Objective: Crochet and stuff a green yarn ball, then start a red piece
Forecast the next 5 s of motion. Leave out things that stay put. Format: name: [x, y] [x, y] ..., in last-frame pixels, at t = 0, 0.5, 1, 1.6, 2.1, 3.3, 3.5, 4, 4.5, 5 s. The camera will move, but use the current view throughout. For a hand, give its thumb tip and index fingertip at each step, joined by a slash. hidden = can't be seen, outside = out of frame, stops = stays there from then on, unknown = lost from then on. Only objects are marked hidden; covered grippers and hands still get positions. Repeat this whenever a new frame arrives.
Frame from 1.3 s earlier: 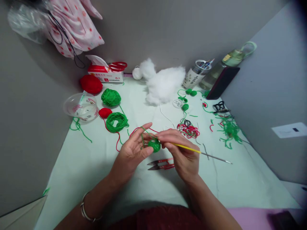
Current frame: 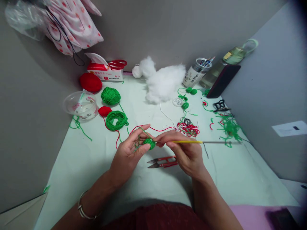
small green crocheted ball: [149, 144] [151, 142] [152, 144] [153, 145] [151, 146] [149, 144] [155, 148] [148, 148] [154, 149] [148, 140]
yellow-handled crochet hook: [188, 142] [192, 168] [194, 137] [196, 136] [195, 139] [181, 175] [170, 179] [194, 143] [185, 135] [166, 131]
left hand: [152, 142]/[151, 126] [154, 144]/[145, 122] [152, 143]/[146, 121] [153, 145]/[147, 121] [151, 146]/[150, 123] [152, 144]/[144, 123] [156, 147]/[153, 127] [147, 142]/[150, 124] [151, 145]/[154, 130] [146, 133]/[147, 133]
right hand: [167, 142]/[158, 145] [165, 150]/[157, 145] [176, 137]/[168, 136] [179, 137]/[170, 139] [173, 142]/[164, 146] [158, 151]/[150, 146] [155, 154]/[148, 155] [175, 140]/[166, 140] [169, 135]/[162, 137] [157, 139]/[153, 131]

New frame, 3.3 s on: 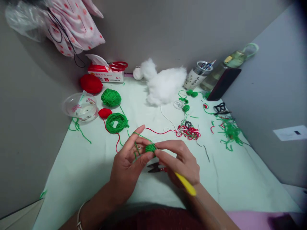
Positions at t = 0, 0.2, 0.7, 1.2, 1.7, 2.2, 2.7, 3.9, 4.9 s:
small green crocheted ball: [151, 149] [156, 152] [149, 152] [155, 153] [150, 144] [141, 141] [137, 145] [157, 145] [159, 148]
yellow-handled crochet hook: [185, 183] [173, 186] [198, 149] [188, 140] [168, 134] [155, 130] [154, 133] [189, 143] [180, 140]
left hand: [154, 149]/[145, 126] [158, 152]/[154, 130] [149, 147]/[151, 128] [153, 149]/[156, 133] [148, 137]/[149, 136] [141, 134]/[139, 133] [137, 137]/[135, 135] [160, 145]/[156, 128] [165, 152]/[156, 126]
right hand: [159, 156]/[152, 151] [156, 158]/[150, 161] [178, 145]/[169, 145] [172, 139]/[165, 142] [158, 142]/[154, 135] unknown

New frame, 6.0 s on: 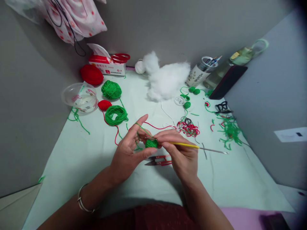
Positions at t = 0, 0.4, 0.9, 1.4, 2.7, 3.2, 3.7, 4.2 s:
small green crocheted ball: [152, 144] [152, 147] [148, 145] [152, 144] [153, 149] [150, 149] [148, 150] [148, 142]
yellow-handled crochet hook: [185, 145] [184, 133] [186, 150] [186, 159] [180, 160] [181, 133] [183, 137] [179, 167]
left hand: [157, 148]/[147, 115] [157, 152]/[150, 117] [154, 146]/[148, 120] [152, 138]/[155, 124] [159, 154]/[155, 125] [160, 157]/[157, 127] [157, 157]/[156, 131] [154, 145]/[150, 127]
right hand: [162, 141]/[159, 140] [174, 135]/[168, 137] [163, 146]/[154, 147] [162, 144]/[156, 141] [160, 144]/[153, 141] [169, 136]/[163, 139] [168, 141]/[160, 144] [158, 149]/[149, 146]

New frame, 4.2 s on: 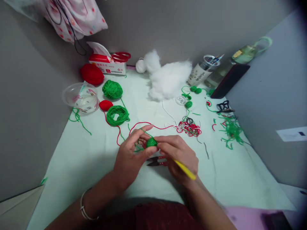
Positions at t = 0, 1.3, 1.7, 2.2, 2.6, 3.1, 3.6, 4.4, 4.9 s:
small green crocheted ball: [152, 143] [147, 148] [150, 149] [152, 147] [156, 151] [151, 147] [148, 147] [154, 148] [153, 146]
yellow-handled crochet hook: [184, 169] [189, 137] [187, 134] [190, 141] [192, 149] [188, 135] [189, 146] [182, 183] [191, 169]
left hand: [157, 146]/[153, 127] [147, 143]/[159, 132] [149, 147]/[160, 132] [154, 150]/[158, 129] [162, 159]/[159, 127] [159, 155]/[157, 131] [158, 151]/[155, 131] [158, 145]/[159, 126] [161, 154]/[145, 121]
right hand: [162, 150]/[152, 147] [173, 138]/[169, 138] [174, 135]/[169, 138] [171, 142]/[166, 140] [168, 143]/[162, 143] [173, 137]/[166, 140] [165, 145]/[158, 147] [162, 158]/[155, 153] [165, 156]/[155, 151]

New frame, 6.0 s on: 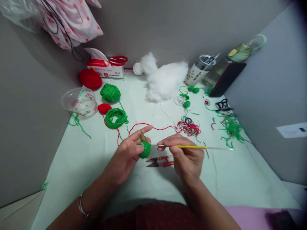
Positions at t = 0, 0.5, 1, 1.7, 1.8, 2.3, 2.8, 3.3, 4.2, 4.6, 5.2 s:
small green crocheted ball: [145, 149] [145, 146] [149, 147] [149, 147] [148, 147] [148, 146] [150, 148] [150, 147] [145, 146] [147, 143] [142, 143]
yellow-handled crochet hook: [190, 147] [184, 135] [183, 137] [183, 136] [185, 136] [183, 171] [181, 139] [178, 171] [186, 163] [181, 157] [156, 174]
left hand: [146, 144]/[152, 127] [145, 144]/[150, 127] [148, 145]/[153, 131] [155, 152]/[150, 129] [154, 152]/[150, 130] [154, 148]/[150, 128] [154, 150]/[151, 127] [153, 149]/[150, 128] [150, 149]/[146, 122] [149, 143]/[146, 127] [144, 138]/[142, 128]
right hand: [169, 145]/[164, 144] [170, 136]/[166, 137] [170, 138]/[164, 140] [170, 137]/[163, 141] [170, 139]/[162, 142] [161, 153]/[149, 151] [166, 140]/[159, 141] [157, 152]/[150, 146] [162, 152]/[154, 149] [159, 146]/[152, 143] [149, 156]/[137, 156]

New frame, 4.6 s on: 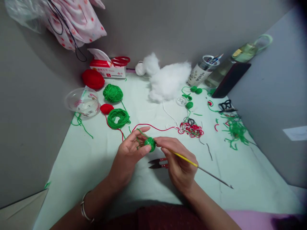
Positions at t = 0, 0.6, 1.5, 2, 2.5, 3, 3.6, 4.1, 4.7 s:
small green crocheted ball: [150, 144] [145, 144] [151, 149] [152, 150] [150, 150] [150, 149] [152, 153] [152, 154] [149, 151]
yellow-handled crochet hook: [185, 159] [159, 176] [184, 162] [185, 139] [191, 152] [179, 195] [184, 172] [183, 184] [193, 158]
left hand: [152, 144]/[148, 128] [146, 139]/[145, 129] [152, 147]/[152, 131] [156, 152]/[143, 118] [156, 154]/[141, 116] [156, 149]/[142, 122] [158, 153]/[143, 122] [154, 149]/[151, 126] [150, 146]/[148, 124]
right hand: [163, 148]/[156, 144] [151, 158]/[140, 158] [161, 151]/[153, 148] [172, 139]/[166, 143] [169, 149]/[160, 150] [157, 161]/[149, 161] [162, 156]/[154, 151] [163, 162]/[154, 156] [171, 152]/[164, 149]

